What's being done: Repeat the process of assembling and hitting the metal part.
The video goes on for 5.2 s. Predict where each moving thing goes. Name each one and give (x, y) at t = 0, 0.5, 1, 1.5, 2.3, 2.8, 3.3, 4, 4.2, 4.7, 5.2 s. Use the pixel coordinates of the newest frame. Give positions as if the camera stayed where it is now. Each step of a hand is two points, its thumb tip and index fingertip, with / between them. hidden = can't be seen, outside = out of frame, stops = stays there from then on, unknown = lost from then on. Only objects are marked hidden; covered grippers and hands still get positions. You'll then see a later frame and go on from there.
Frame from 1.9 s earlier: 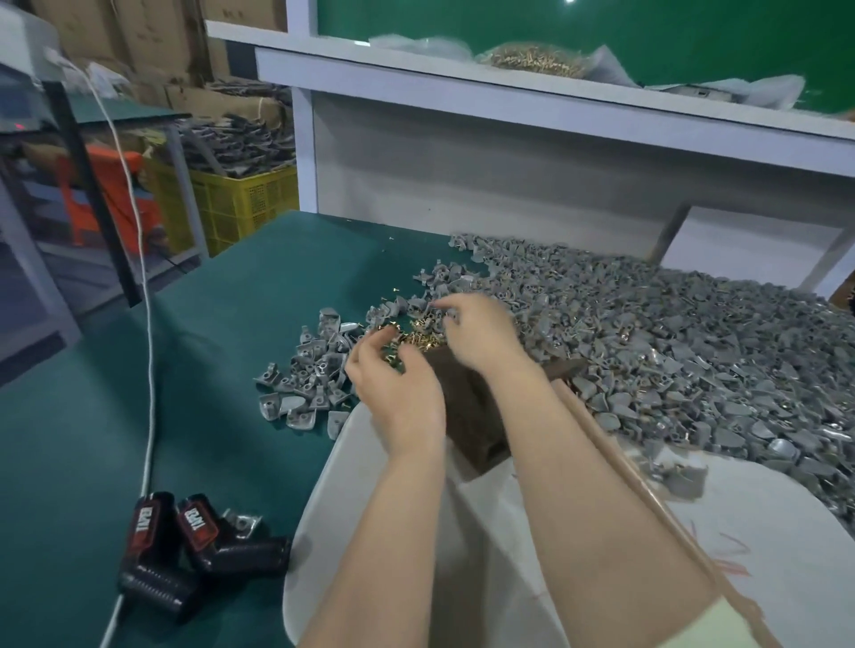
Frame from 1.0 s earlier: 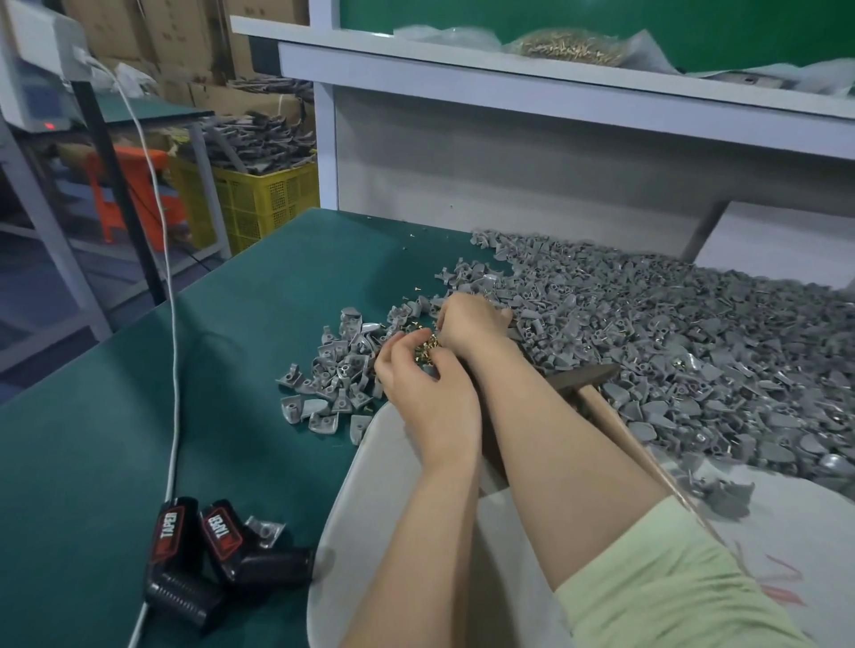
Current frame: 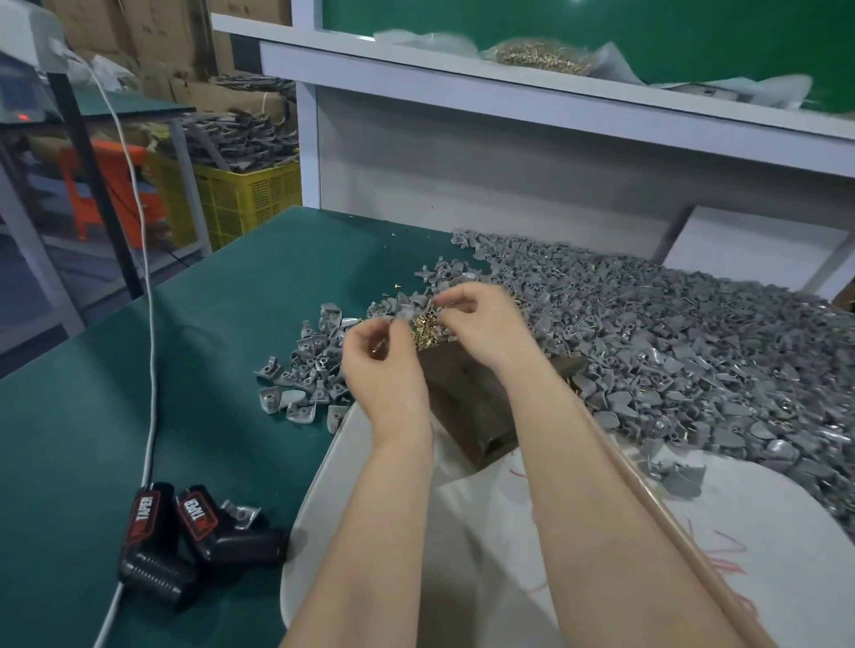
small grey metal part: (403, 315) (361, 310) (355, 309) (355, 311) (348, 321) (349, 323) (350, 324) (361, 325) stops
left hand: (400, 319)/(395, 319) (352, 313)/(348, 321) (346, 315)/(343, 321) (348, 316)/(343, 320) (340, 329)/(339, 329) (342, 334)/(340, 333) (343, 332)/(341, 333) (353, 332)/(351, 331) stops
right hand: (440, 311)/(426, 302) (377, 356)/(375, 361) (345, 344)/(347, 359) (346, 342)/(348, 359) (404, 309)/(380, 288) (404, 293)/(404, 286) (393, 333)/(395, 325) (378, 341)/(391, 318) (376, 344)/(385, 332) (387, 335)/(384, 332) (381, 335)/(383, 339)

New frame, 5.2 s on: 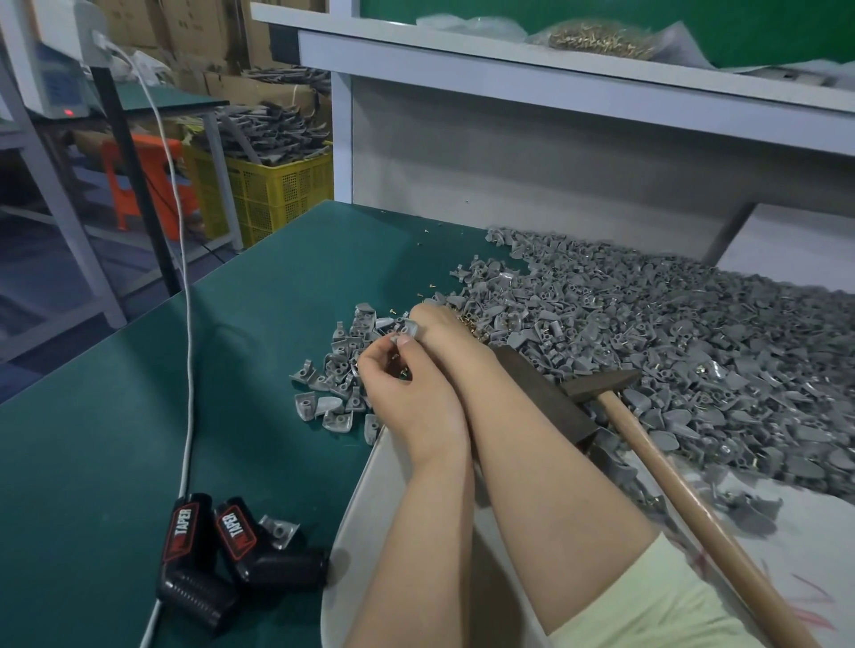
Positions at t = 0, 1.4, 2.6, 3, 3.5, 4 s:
small grey metal part: (407, 329) hidden hidden hidden (546, 388) (541, 388)
left hand: (396, 335)/(395, 336) (529, 380)/(542, 387) (529, 379)/(530, 378) stops
right hand: (417, 339)/(421, 344) (564, 377)/(563, 388) (558, 374)/(547, 363) (555, 375)/(546, 363) (565, 374)/(544, 373) (546, 377)/(540, 380)

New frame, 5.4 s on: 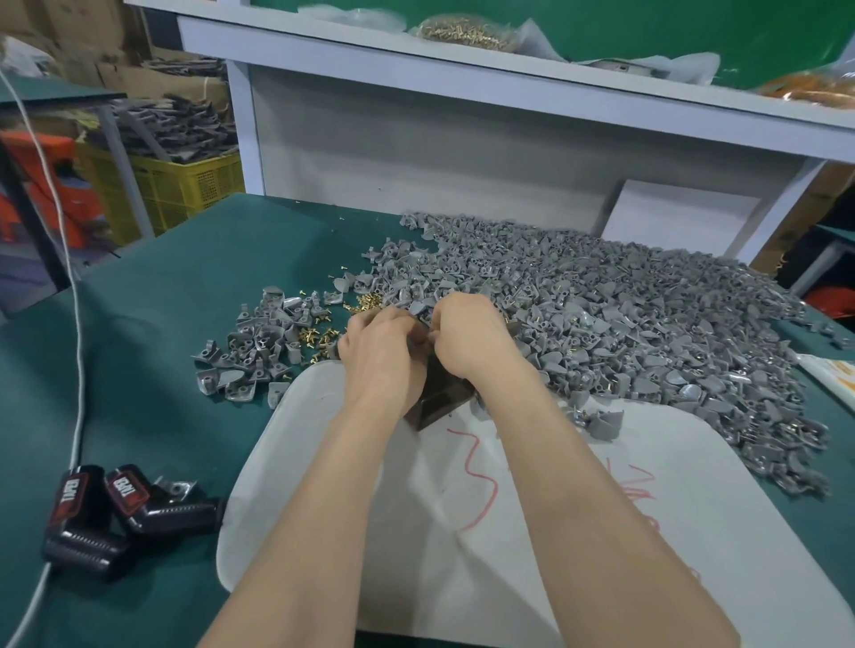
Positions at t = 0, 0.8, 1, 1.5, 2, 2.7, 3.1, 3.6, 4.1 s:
hammer with wooden handle: hidden (565, 389) (579, 378) (582, 411) (573, 389) hidden hidden (540, 416) (540, 416)
left hand: (411, 336)/(425, 338) (420, 337)/(422, 341) (420, 338)/(421, 342) (417, 335)/(420, 339) (415, 335)/(422, 344) (432, 324)/(439, 324) (339, 287)/(340, 266) (269, 319)/(262, 288) (297, 310)/(296, 284)
right hand: (434, 326)/(432, 326) (509, 348)/(518, 346) (505, 307)/(504, 254) (479, 342)/(457, 297) (485, 317)/(473, 261) (458, 325)/(466, 304) (445, 275)/(472, 222) (326, 325)/(320, 326) (408, 278)/(410, 271)

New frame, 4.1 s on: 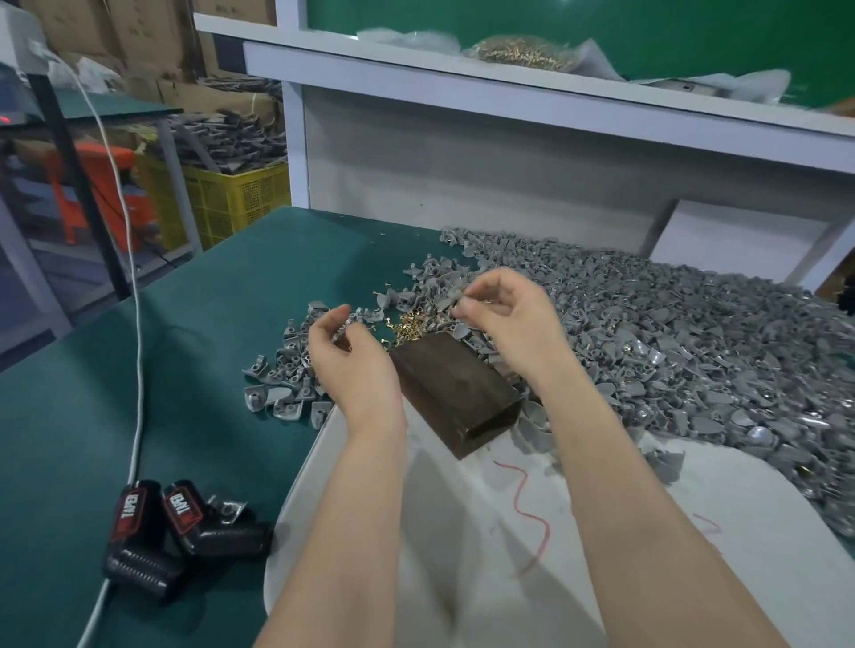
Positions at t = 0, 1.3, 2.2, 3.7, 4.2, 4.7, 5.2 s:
small grey metal part: hidden (396, 306) (316, 306) (472, 362) (474, 363) hidden hidden
left hand: (348, 330)/(350, 305) (391, 319)/(393, 296) (296, 308)/(312, 308) (468, 359)/(472, 361) stops
right hand: (461, 302)/(464, 295) (406, 305)/(402, 293) (369, 352)/(361, 353) (476, 359)/(472, 359) (482, 360)/(475, 362) (483, 356)/(477, 363) (478, 355)/(474, 357)

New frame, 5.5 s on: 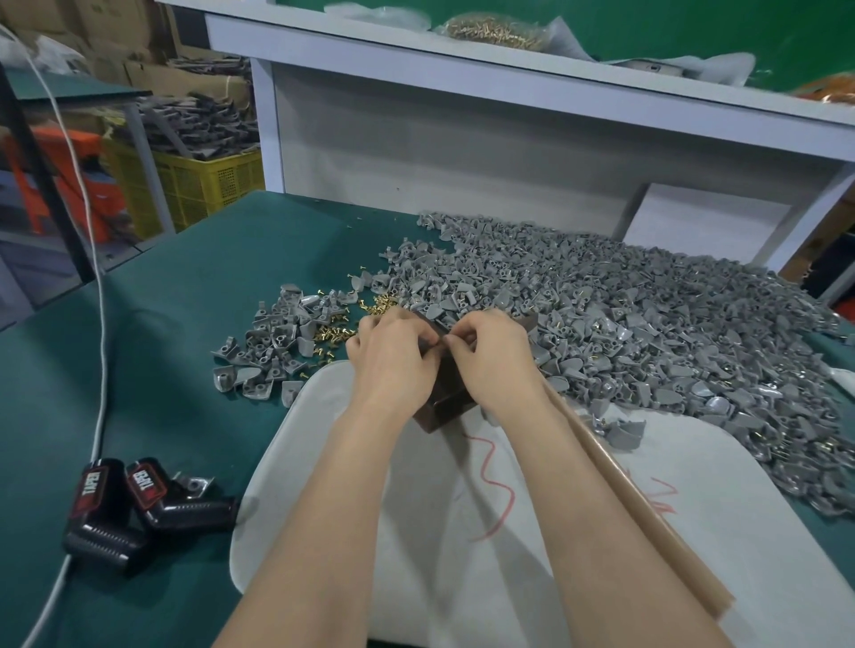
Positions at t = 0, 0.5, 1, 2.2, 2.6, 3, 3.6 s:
hammer with wooden handle: (609, 468) (609, 468) (609, 468) (599, 440) (607, 411) (614, 405) (602, 409)
right hand: (449, 331)/(449, 337) (453, 332)/(450, 342) (454, 334)/(453, 343) (512, 334)/(515, 350) (525, 346)/(531, 328) (522, 321)/(510, 283) (506, 329)/(493, 291)

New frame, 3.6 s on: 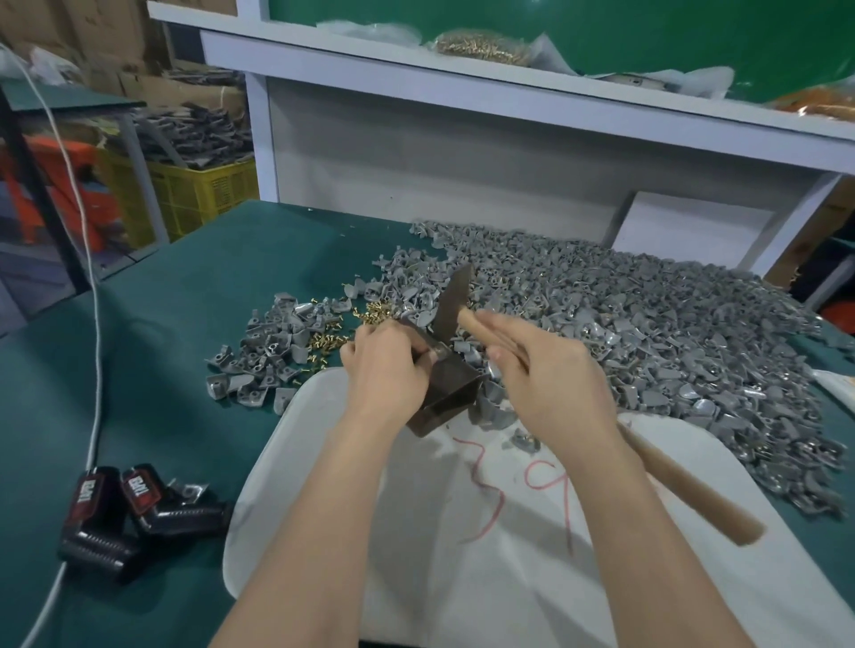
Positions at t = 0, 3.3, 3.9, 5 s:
hammer with wooden handle: (588, 412) (554, 430) stops
small grey metal part: hidden (320, 264) (440, 353) (430, 346)
left hand: (428, 342)/(428, 348) (328, 267)/(315, 259) (423, 343)/(433, 334) (420, 341)/(424, 346)
right hand: (495, 335)/(483, 298) (357, 299)/(353, 297) (475, 325)/(472, 320) (437, 339)/(436, 346)

